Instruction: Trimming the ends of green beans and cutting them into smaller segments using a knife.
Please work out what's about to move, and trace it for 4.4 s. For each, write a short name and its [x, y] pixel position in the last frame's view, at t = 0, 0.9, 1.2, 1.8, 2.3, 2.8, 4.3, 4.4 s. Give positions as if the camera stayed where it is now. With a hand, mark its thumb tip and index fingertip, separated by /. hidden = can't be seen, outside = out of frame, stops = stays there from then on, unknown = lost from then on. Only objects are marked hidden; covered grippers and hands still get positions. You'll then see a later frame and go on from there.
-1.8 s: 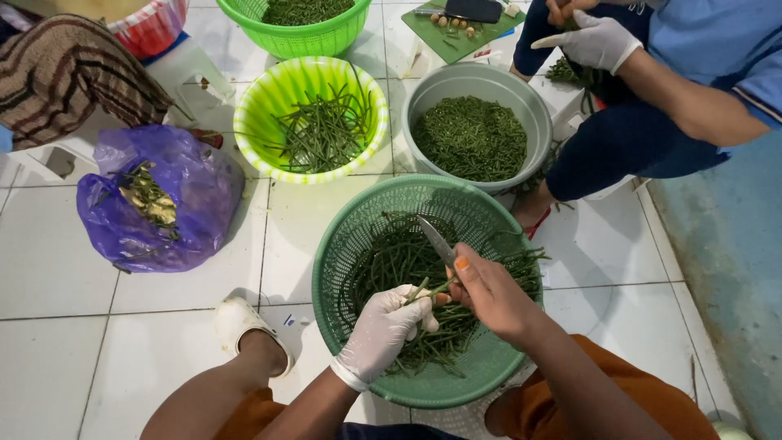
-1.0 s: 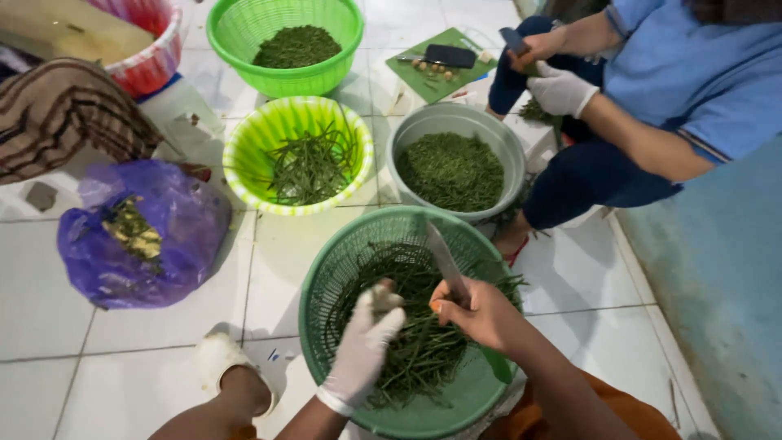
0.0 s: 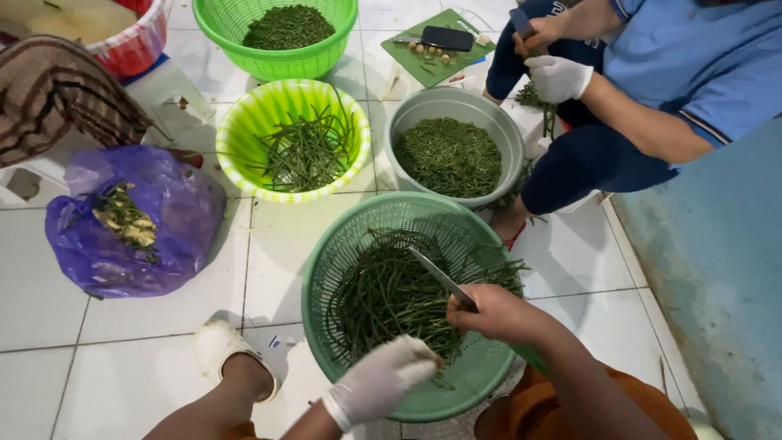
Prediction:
green-handled knife: [469, 303] [347, 176] [429, 269] [542, 295] [542, 299] [541, 297] [428, 373] [426, 380]
left hand: [435, 366]/[442, 366] [435, 398]/[446, 381] [445, 414]/[448, 403] [429, 391]/[419, 393] [369, 297]/[367, 291] [376, 289]/[384, 284] [404, 283]/[410, 273] [413, 291]/[414, 276]
right hand: [445, 316]/[457, 321] [324, 178]/[321, 173] [422, 280]/[432, 283] [532, 302]/[550, 315] [538, 308]/[526, 295] [534, 306]/[532, 307] [412, 371]/[419, 366] [408, 379]/[418, 375]

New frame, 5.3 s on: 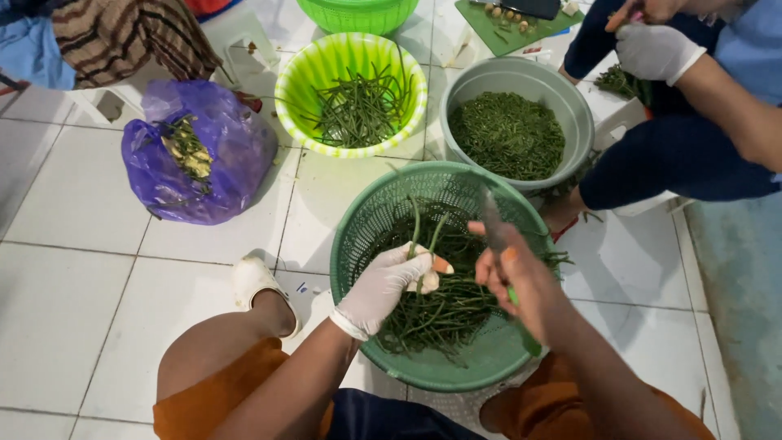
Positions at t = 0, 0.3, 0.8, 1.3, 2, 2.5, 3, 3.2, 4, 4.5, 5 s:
green-handled knife: [503, 263] [490, 264] [499, 249] [511, 229] [512, 234] [524, 228] [499, 264] [500, 267] [501, 265] [453, 256] [410, 72]
small bunch of green beans: [422, 244] [443, 261] [454, 267] [467, 283] [473, 284] [476, 282] [457, 268] [455, 271] [456, 289] [425, 277] hidden
left hand: [431, 258]/[439, 263] [449, 280]/[457, 288] [456, 296]/[466, 305] [459, 315]/[465, 335] [459, 320]/[465, 339] [460, 314]/[466, 337] [453, 293]/[462, 300] [451, 291]/[446, 318] [439, 313]/[448, 304] [404, 335]/[371, 262] [391, 312]/[385, 253]
right hand: [507, 244]/[472, 225] [497, 242]/[464, 250] [505, 238]/[482, 257] [515, 226]/[486, 215] [511, 227]/[508, 246] [529, 212]/[524, 257] [467, 264]/[471, 266] [461, 264]/[470, 260] [468, 253]/[472, 231] [423, 260]/[417, 272] [386, 69]/[390, 53]

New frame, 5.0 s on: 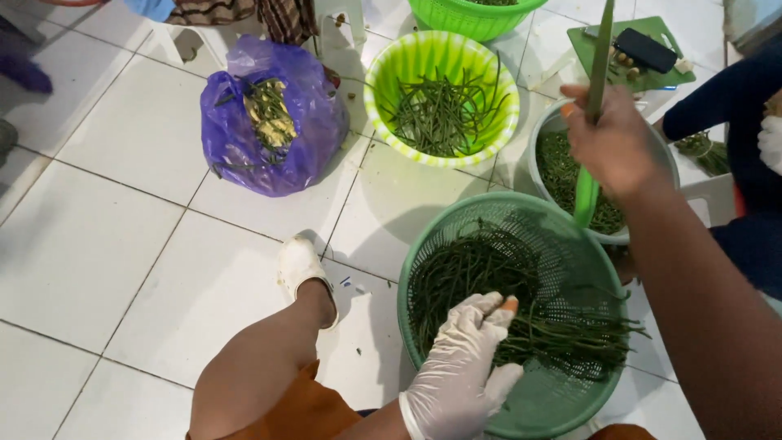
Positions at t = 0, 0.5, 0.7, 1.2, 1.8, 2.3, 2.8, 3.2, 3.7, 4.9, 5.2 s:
green-handled knife: [593, 122] [624, 338] [679, 385] [743, 403] [744, 410] [747, 416] [708, 355] [673, 347] [587, 331] [647, 328] [632, 341]
small bunch of green beans: hidden hidden hidden hidden hidden [570, 290] [643, 289] [638, 310] [580, 306] [584, 335] [587, 343]
left hand: [521, 371]/[515, 302] outside/[516, 425] outside/[498, 422] [536, 370]/[528, 350] [565, 318]/[564, 302] [556, 304]/[556, 297] [625, 308]/[637, 315] [599, 342]/[599, 324] [585, 313]/[590, 319] [576, 340]/[583, 358] [575, 344]/[586, 365]
right hand: [572, 114]/[572, 95] [613, 352]/[607, 328] [661, 391]/[675, 405] [727, 401]/[724, 415] [733, 410]/[724, 400] [736, 411]/[722, 400] [696, 344]/[683, 329] [645, 323]/[637, 357] [575, 332]/[554, 337] [673, 305]/[606, 302] [662, 310]/[602, 288]

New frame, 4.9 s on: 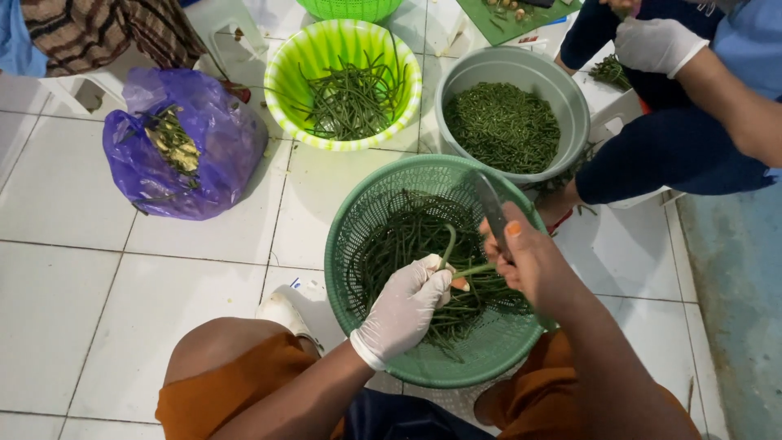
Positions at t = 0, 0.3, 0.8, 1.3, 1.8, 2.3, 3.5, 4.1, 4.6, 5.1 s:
green-handled knife: [507, 244] [498, 260] [484, 253] [509, 253] [540, 227] [409, 366] [509, 269] [470, 267] [506, 244] [506, 243]
small bunch of green beans: [456, 266] [459, 274] [463, 279] [448, 260] [475, 239] [417, 286] [405, 226] [439, 235] [436, 234] [449, 255]
left hand: [451, 274]/[461, 288] [448, 278]/[460, 294] [452, 278]/[460, 297] [439, 257]/[453, 283] [422, 247]/[428, 242] [422, 248]/[439, 251] [397, 234]/[420, 249] [424, 260]/[443, 277] [412, 258]/[427, 282] [424, 278]/[429, 302]
right hand: [512, 215]/[477, 232] [499, 222]/[476, 220] [486, 235]/[460, 241] [489, 223]/[468, 224] [501, 220]/[492, 221] [384, 383]/[390, 384] [518, 226]/[472, 227] [486, 219]/[441, 237] [542, 205]/[495, 215] [520, 200]/[486, 224]

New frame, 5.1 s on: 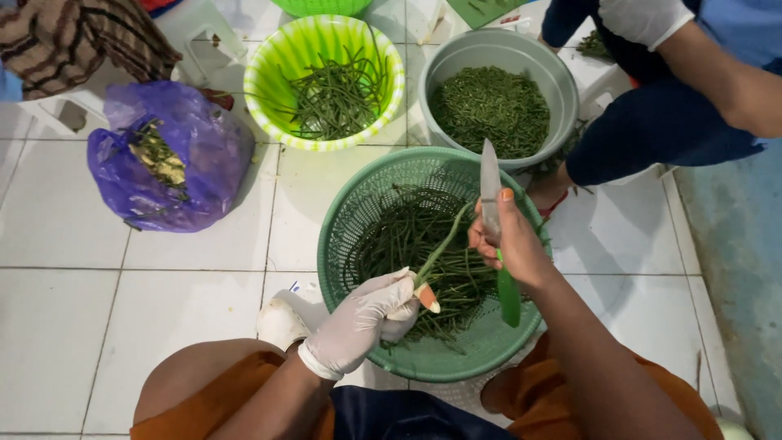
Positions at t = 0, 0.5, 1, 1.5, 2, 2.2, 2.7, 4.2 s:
green-handled knife: [496, 235] [499, 241] [523, 245] [537, 265] [579, 259] [596, 246] [595, 239] [542, 236]
small bunch of green beans: [437, 252] [448, 265] [455, 285] [348, 125] hidden hidden hidden hidden
left hand: [412, 278]/[419, 302] [423, 290]/[438, 319] [428, 309]/[437, 337] [343, 72]/[358, 82] [403, 156]/[406, 146] [462, 247]/[462, 245] [475, 280]/[466, 266] [382, 229]/[348, 211]
right hand: [506, 190]/[475, 216] [513, 199]/[473, 203] [530, 202]/[506, 239] [532, 223]/[507, 247] [571, 217]/[550, 268] [594, 215]/[572, 265] [602, 219]/[582, 268] [518, 239]/[515, 234]

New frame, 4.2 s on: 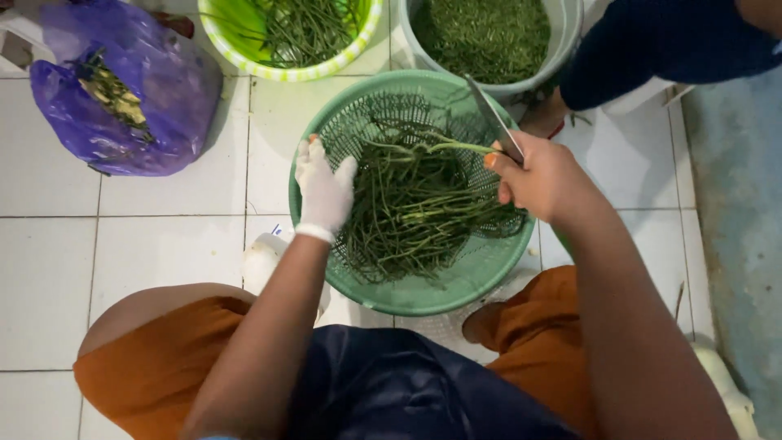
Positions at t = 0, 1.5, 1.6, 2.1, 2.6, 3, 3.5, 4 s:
green-handled knife: [518, 159] [452, 155] [454, 153] [449, 158] [445, 161] [453, 161] [445, 172] [434, 161]
small bunch of green beans: [455, 145] [364, 150] [371, 153] [397, 170] [405, 191] [410, 193] [387, 164] [374, 163]
left hand: [352, 160]/[316, 142] [352, 193]/[369, 172] [356, 195]/[371, 182] [373, 207]/[390, 193] [380, 219]/[398, 214] [383, 220]/[401, 220] [375, 190]/[384, 182] [360, 172]/[399, 193]
right hand: [492, 162]/[490, 158] [473, 115]/[424, 106] [467, 113]/[422, 105] [457, 122]/[424, 152] [447, 128]/[420, 162] [458, 125]/[428, 170] [413, 151]/[409, 146] [389, 172]/[389, 175]

